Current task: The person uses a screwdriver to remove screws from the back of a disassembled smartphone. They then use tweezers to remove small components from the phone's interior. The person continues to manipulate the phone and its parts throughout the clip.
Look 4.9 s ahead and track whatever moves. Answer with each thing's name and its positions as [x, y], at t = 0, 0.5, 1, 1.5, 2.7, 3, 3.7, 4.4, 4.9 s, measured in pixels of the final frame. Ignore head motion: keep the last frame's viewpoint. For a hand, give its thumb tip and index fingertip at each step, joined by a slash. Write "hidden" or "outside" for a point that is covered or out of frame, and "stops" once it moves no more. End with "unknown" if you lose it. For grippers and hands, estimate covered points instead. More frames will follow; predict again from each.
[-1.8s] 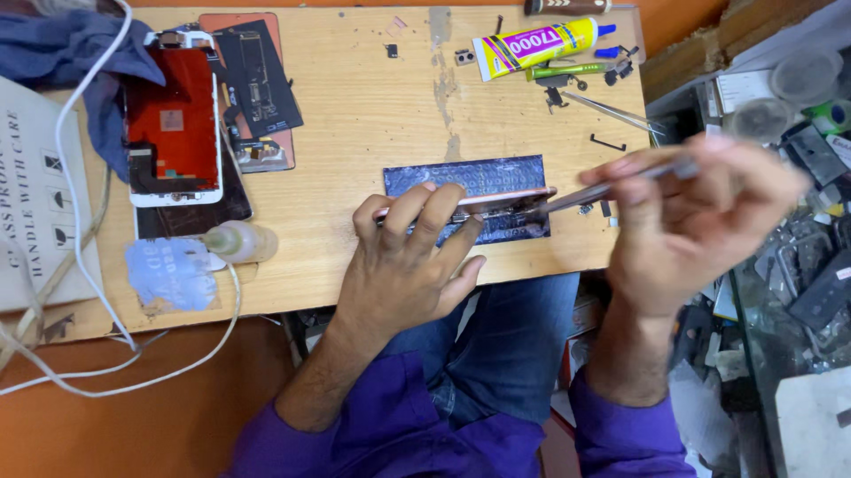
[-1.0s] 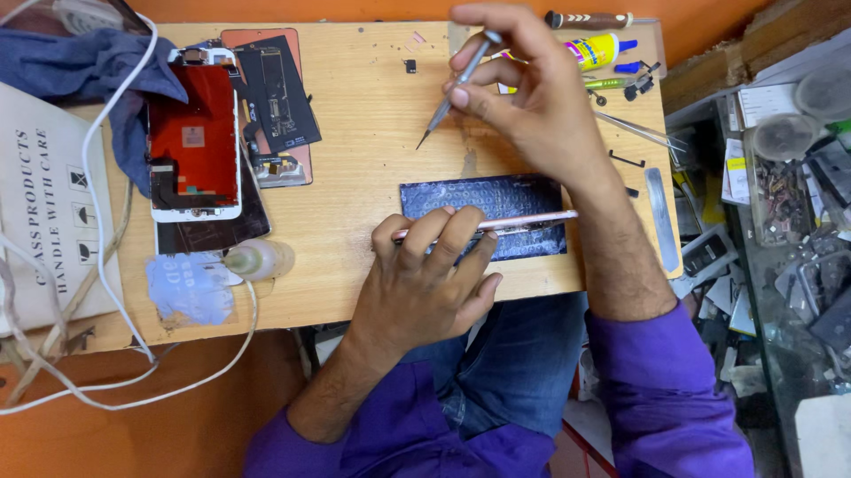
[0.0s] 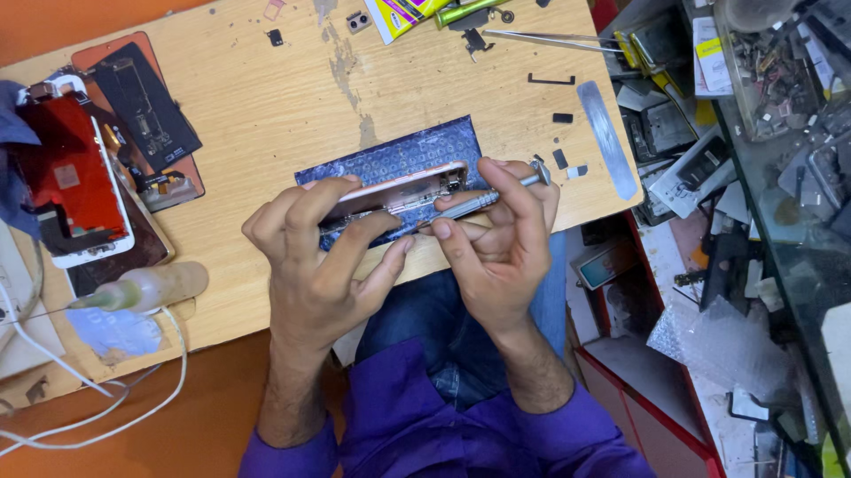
silver precision screwdriver: [481, 200] [476, 202] [474, 206] [456, 191] [390, 174] [404, 175] [408, 171] [411, 167] [482, 31]
left hand: [404, 246]/[388, 221] [401, 240]/[388, 231] [406, 240]/[386, 229] [391, 230]/[379, 223] [391, 232]/[376, 221] [393, 236]/[375, 225] [398, 241]/[374, 219] [401, 248]/[374, 223] [396, 241]/[366, 233]
right hand: [442, 219]/[486, 164] [439, 218]/[481, 164] [436, 220]/[495, 177] [439, 198]/[530, 167] [393, 178]/[390, 160] [386, 180]/[397, 161] [379, 181]/[384, 172] [390, 176]/[405, 161] [469, 33]/outside

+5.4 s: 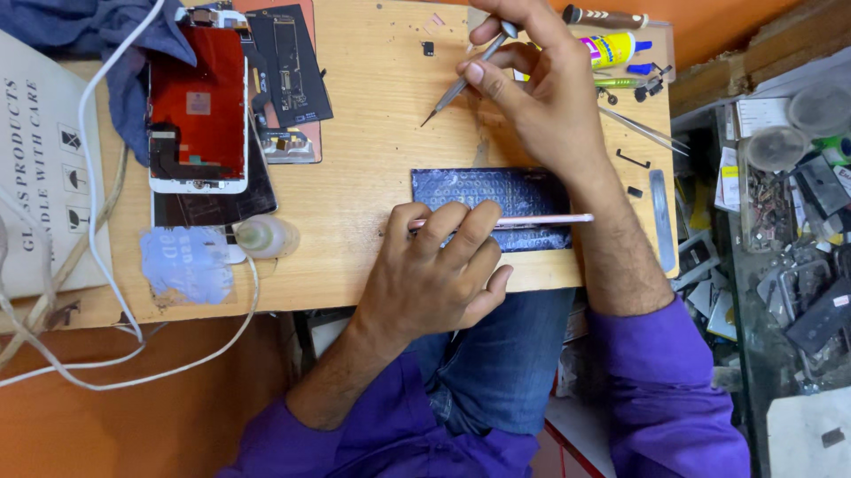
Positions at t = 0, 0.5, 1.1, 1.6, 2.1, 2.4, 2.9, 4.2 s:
silver precision screwdriver: [468, 77] [601, 74] [626, 251] [590, 251] [589, 250] [588, 250] [587, 249] [568, 244]
left hand: [504, 272]/[480, 254] [503, 251]/[499, 231] [499, 258]/[500, 245] [508, 258]/[500, 239] [503, 252]/[501, 240] [499, 252]/[502, 238] [498, 251]/[501, 237] [490, 250]/[515, 226]
right hand: [468, 71]/[477, 17] [640, 64]/outside [652, 257]/[661, 233] [547, 254]/[624, 228] [544, 251]/[619, 227] [543, 251]/[618, 226] [542, 250]/[612, 224] [527, 245]/[638, 247]

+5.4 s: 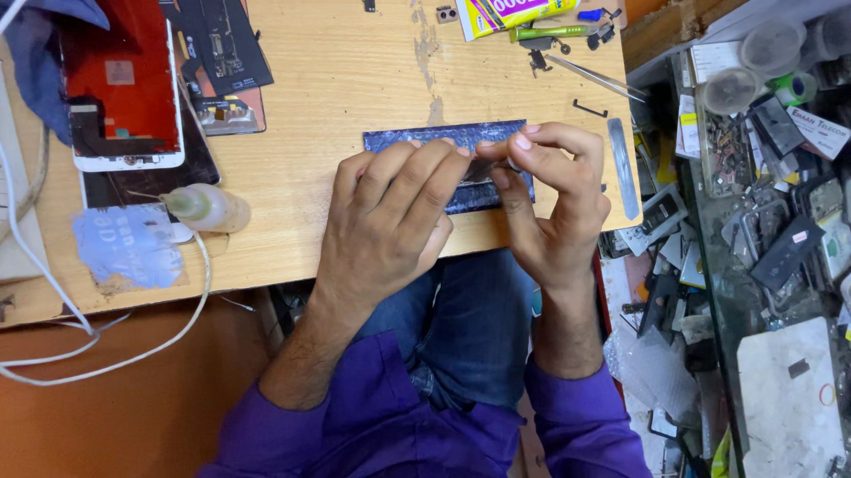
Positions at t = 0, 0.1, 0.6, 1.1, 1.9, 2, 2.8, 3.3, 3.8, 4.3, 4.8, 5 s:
rose gold phone housing: [465, 173] [468, 175] [467, 173] [455, 166] [463, 162] [460, 169] [464, 141] [458, 176] [452, 164] [458, 163] [438, 154] [425, 154]
silver precision screwdriver: [512, 162] [510, 159] [498, 150] [505, 150] [672, 195] [618, 198] [569, 218] [569, 157] [537, 253] [517, 313] stops
dark blue bubble wrap pad: [452, 165] [452, 165] [452, 165] [452, 165] [452, 165] [452, 165] [452, 165] [452, 165] [452, 165] [463, 164] [447, 157] [432, 160]
left hand: [441, 203]/[463, 147] [441, 203]/[461, 149] [434, 202]/[454, 144] [430, 200]/[441, 147] [440, 192]/[464, 146] [440, 179]/[469, 149] [501, 228]/[486, 187] [390, 238]/[373, 209] [406, 218]/[375, 178] [425, 223]/[387, 174] [420, 207]/[392, 120] [417, 193]/[385, 94]
right hand: [496, 165]/[516, 143] [494, 159]/[518, 136] [472, 150]/[501, 131] [468, 144]/[504, 128] [700, 196]/[729, 175] [657, 177]/[662, 159] [524, 224]/[551, 161] [529, 172]/[514, 145] [496, 144]/[482, 116] [504, 294]/[510, 285] stops

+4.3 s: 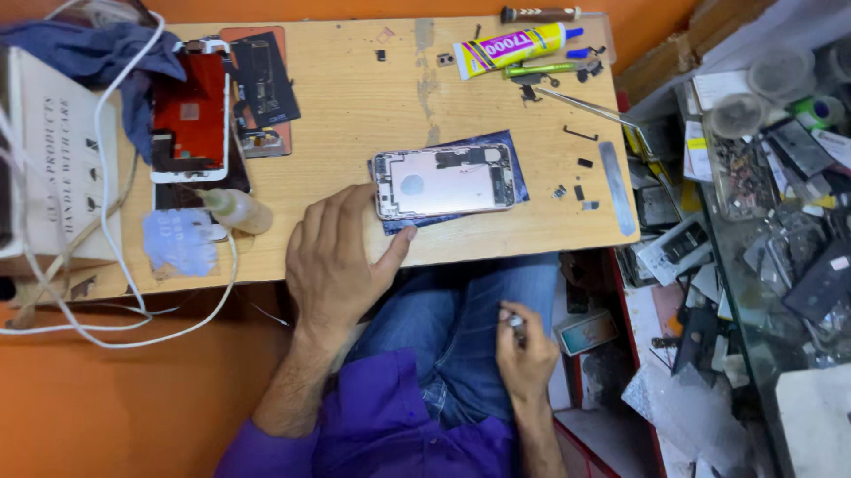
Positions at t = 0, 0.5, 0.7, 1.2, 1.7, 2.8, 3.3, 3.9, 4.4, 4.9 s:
rose gold phone housing: [443, 182] [431, 178] [420, 177] [421, 176] [390, 183] [415, 190] stops
silver precision screwdriver: [516, 327] [515, 333] [513, 331] [513, 332] [520, 329] [658, 197] [662, 198] [659, 202] [663, 197] [659, 190]
dark blue bubble wrap pad: [448, 183] [440, 180] [426, 183] [427, 181] [393, 193] [412, 194] stops
left hand: [409, 230]/[370, 187] [406, 217]/[377, 145] [401, 204]/[370, 125] [498, 229]/[472, 171] [417, 275]/[425, 212] [425, 276]/[418, 248] [425, 268]/[411, 255] [420, 179]/[387, 137] [430, 181]/[393, 133] [426, 174]/[394, 127]
right hand: [503, 308]/[508, 299] [505, 312]/[506, 305] [504, 311]/[505, 304] [502, 308]/[503, 302] [503, 310]/[505, 303] [643, 172]/[643, 172] [641, 178]/[645, 174] [638, 181]/[642, 179] [643, 177]/[646, 174] [642, 174]/[645, 170]

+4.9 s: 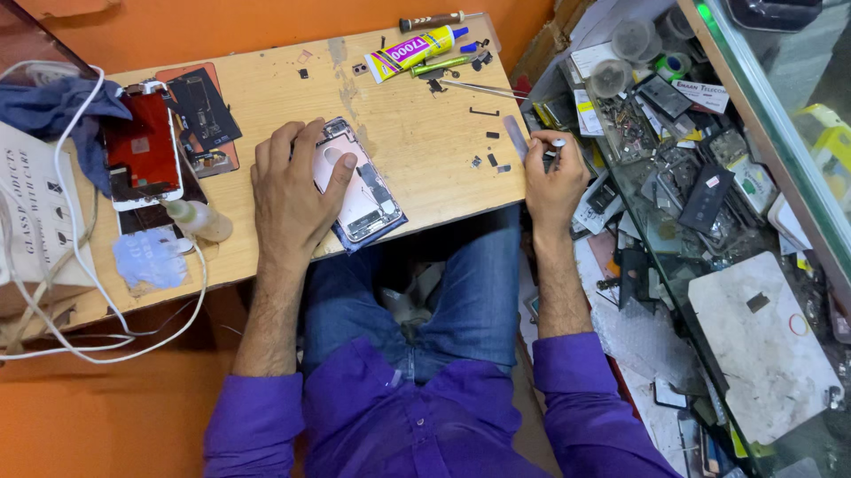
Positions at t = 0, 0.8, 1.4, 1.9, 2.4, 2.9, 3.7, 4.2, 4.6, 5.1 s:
silver precision screwdriver: [553, 151] [558, 108] [379, 64] [385, 63] [420, 189] [409, 172] [364, 109] [359, 112] [360, 102] [354, 108]
small two-hole camera bracket: [359, 69] [359, 69] [364, 66] [354, 81] [370, 202] [355, 174] [343, 123] [341, 125] [342, 129] hidden
left hand: [352, 160]/[319, 126] [335, 154]/[312, 132] [326, 155]/[308, 138] [337, 168]/[320, 146] [362, 210]/[348, 194] [349, 186]/[346, 182] [343, 173]/[312, 144] stops
right hand: [537, 141]/[538, 137] [528, 97]/[530, 88] [375, 78]/[372, 62] [366, 93]/[364, 80] [387, 213]/[381, 200] [373, 179]/[367, 165] [351, 121]/[355, 115] [348, 120]/[350, 114] stops

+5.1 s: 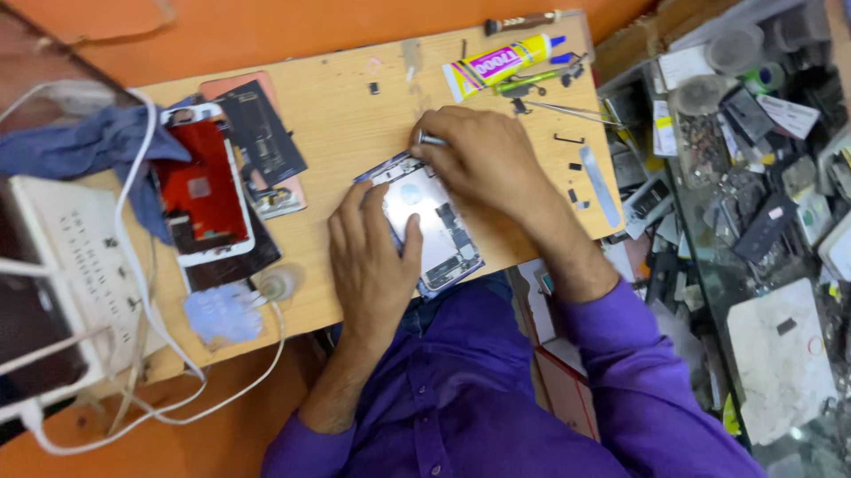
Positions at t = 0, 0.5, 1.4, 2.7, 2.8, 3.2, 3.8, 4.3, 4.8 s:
silver precision screwdriver: [429, 139] [642, 234] [589, 241] [444, 174] [439, 176] [442, 169] [438, 172] [441, 169] [440, 165]
small black and grey plate: [582, 204] [582, 204] [534, 244] [411, 185] [410, 184] hidden hidden hidden hidden
left hand: [413, 219]/[379, 184] [429, 224]/[387, 175] [460, 247]/[451, 213] [430, 244]/[393, 196] [436, 246]/[396, 193] stops
right hand: [419, 151]/[424, 139] [622, 219]/[623, 204] [551, 236]/[549, 232] [425, 187]/[414, 175] [426, 188]/[412, 175] [419, 180]/[412, 168] [417, 183]/[421, 172] [423, 181]/[421, 169] [417, 178]/[419, 165]

